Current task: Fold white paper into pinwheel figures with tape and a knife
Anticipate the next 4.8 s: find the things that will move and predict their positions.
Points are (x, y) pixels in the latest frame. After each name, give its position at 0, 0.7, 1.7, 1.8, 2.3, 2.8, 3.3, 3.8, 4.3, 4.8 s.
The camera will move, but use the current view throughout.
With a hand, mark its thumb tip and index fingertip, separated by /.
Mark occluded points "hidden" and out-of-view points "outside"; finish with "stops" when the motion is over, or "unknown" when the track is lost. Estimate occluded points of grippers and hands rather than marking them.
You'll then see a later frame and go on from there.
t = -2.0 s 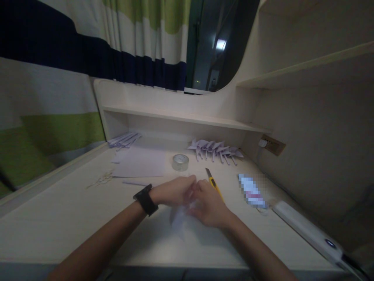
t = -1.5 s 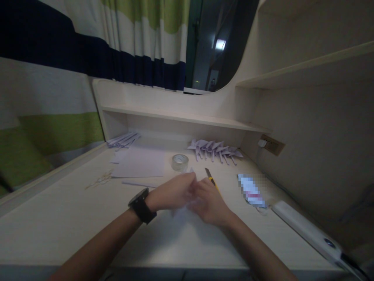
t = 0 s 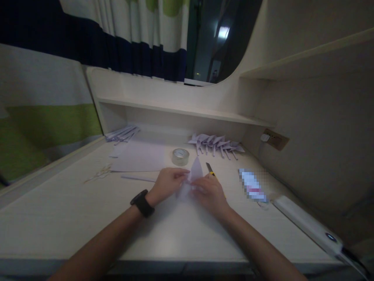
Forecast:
white paper pinwheel: (191, 180) (191, 180) (190, 182) (191, 182) (189, 184) (189, 186) (190, 186) (196, 173) (198, 171) (199, 171)
left hand: (186, 176)/(191, 173) (187, 180)/(191, 175) (191, 182)/(190, 171) (191, 182)/(189, 170) (191, 183)/(190, 172) (190, 180)/(191, 174) (187, 172)/(185, 167) (196, 177)/(194, 174) (196, 179)/(197, 169) (195, 177)/(197, 171)
right hand: (192, 191)/(190, 185) (192, 191)/(190, 186) (191, 192)/(193, 180) (191, 192)/(193, 180) (190, 195)/(193, 182) (190, 194)/(193, 180) (192, 189)/(195, 178) (200, 179)/(206, 175) (204, 176)/(203, 174) (205, 177)/(201, 176)

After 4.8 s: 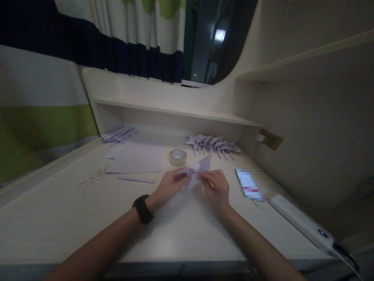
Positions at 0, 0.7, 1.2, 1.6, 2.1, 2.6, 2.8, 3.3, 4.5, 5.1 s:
left hand: (192, 177)/(194, 171) (188, 170)/(191, 175) (189, 171)/(193, 176) (189, 173)/(194, 176) (189, 174)/(193, 179) (189, 175)/(193, 180) (190, 175)/(194, 177) (190, 176)/(195, 179) (191, 176)/(196, 177) (193, 183)/(200, 175)

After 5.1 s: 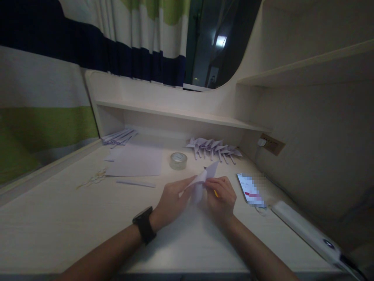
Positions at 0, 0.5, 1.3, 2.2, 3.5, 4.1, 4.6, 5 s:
white paper pinwheel: (200, 180) (198, 180) (193, 180) (194, 187) (197, 185) (202, 188) stops
rolled white paper stick: (135, 184) (135, 184) (135, 184) (135, 184) (135, 184) (135, 184) (146, 189) (149, 190)
left hand: (194, 188)/(202, 180) (190, 181)/(193, 176) (188, 183)/(192, 189) (193, 183)/(191, 192) (190, 185)/(189, 190) (171, 173)/(169, 181) (139, 189)/(143, 192) (144, 186)/(144, 190)
right hand: (208, 185)/(203, 185) (205, 184)/(202, 185) (200, 187)/(196, 188) (199, 190)/(195, 189) (198, 187)/(197, 188) (199, 187)/(199, 185) (201, 191)/(199, 183) (200, 188)/(198, 184)

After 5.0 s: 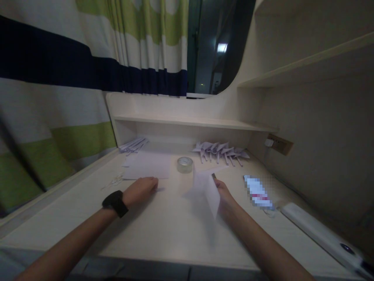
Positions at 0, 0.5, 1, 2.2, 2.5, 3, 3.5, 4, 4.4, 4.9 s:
white paper pinwheel: (207, 187) (204, 185) (205, 180) (202, 182) (203, 182) (203, 182) (202, 183) (198, 186) (197, 189) (199, 191)
rolled white paper stick: (158, 190) (189, 180) (190, 180) (182, 196) (184, 196) (187, 198) (185, 200) (182, 208) (182, 211) (186, 217)
left hand: (154, 187)/(154, 191) (197, 184)/(201, 178) (195, 181)/(200, 178) (196, 184)/(202, 178) (197, 185)/(203, 178) (197, 184)/(200, 179) (195, 184)/(200, 181) (193, 182)/(193, 187) (192, 181)/(192, 189) (193, 186)/(192, 192)
right hand: (203, 188)/(202, 184) (208, 180)/(206, 178) (209, 179)/(208, 178) (209, 183)/(206, 185) (208, 184)/(206, 186) (209, 184)/(207, 185) (209, 184)/(207, 186) (205, 185)/(204, 189) (204, 187)/(201, 190) (205, 189)/(203, 193)

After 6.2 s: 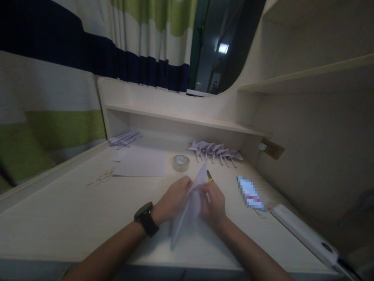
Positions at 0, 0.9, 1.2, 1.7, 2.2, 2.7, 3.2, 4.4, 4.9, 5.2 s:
white paper pinwheel: (196, 188) (206, 181) (204, 167) (201, 164) (198, 162) (193, 160) (196, 158) (188, 153) (199, 144) (195, 145)
rolled white paper stick: (181, 220) (194, 197) (191, 185) (185, 185) (185, 185) (185, 185) (185, 177) (192, 178) (202, 158) (196, 155)
left hand: (193, 185)/(191, 191) (196, 192)/(196, 192) (192, 185)/(193, 188) (190, 180)/(192, 184) (191, 186)/(193, 183) (189, 180)/(192, 179) (190, 184)/(189, 181) (188, 181)/(188, 173) (188, 188)/(189, 183) (188, 189)/(190, 186)
right hand: (202, 191)/(199, 194) (212, 180)/(209, 179) (216, 176)/(217, 169) (210, 179)/(207, 175) (195, 185)/(189, 173) (205, 182)/(205, 169) (179, 193)/(184, 173) (194, 186)/(191, 188) (203, 163)/(203, 165) (197, 160)/(197, 159)

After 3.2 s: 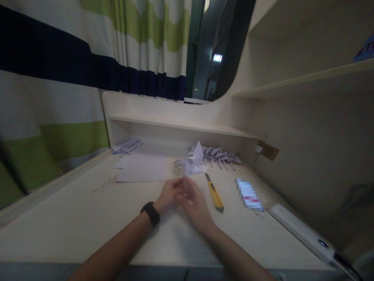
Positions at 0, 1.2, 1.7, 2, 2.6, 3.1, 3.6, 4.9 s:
white paper pinwheel: (194, 162) (187, 158) (198, 149) (194, 150) (192, 152) stops
rolled white paper stick: (185, 180) (191, 181) (201, 162) (195, 159) (193, 159) (193, 160) stops
left hand: (189, 187)/(189, 185) (188, 185)/(187, 177) (188, 192)/(189, 187) (188, 192)/(190, 189) (188, 193)/(190, 190) (188, 192)/(191, 190) (135, 177)/(135, 176) (153, 165)/(149, 168)
right hand: (179, 195)/(183, 176) (193, 189)/(191, 191) (202, 167)/(202, 169) (196, 164)/(197, 163) (192, 160)/(195, 161) (187, 164)/(186, 165) (183, 196)/(182, 200) (213, 182)/(212, 178)

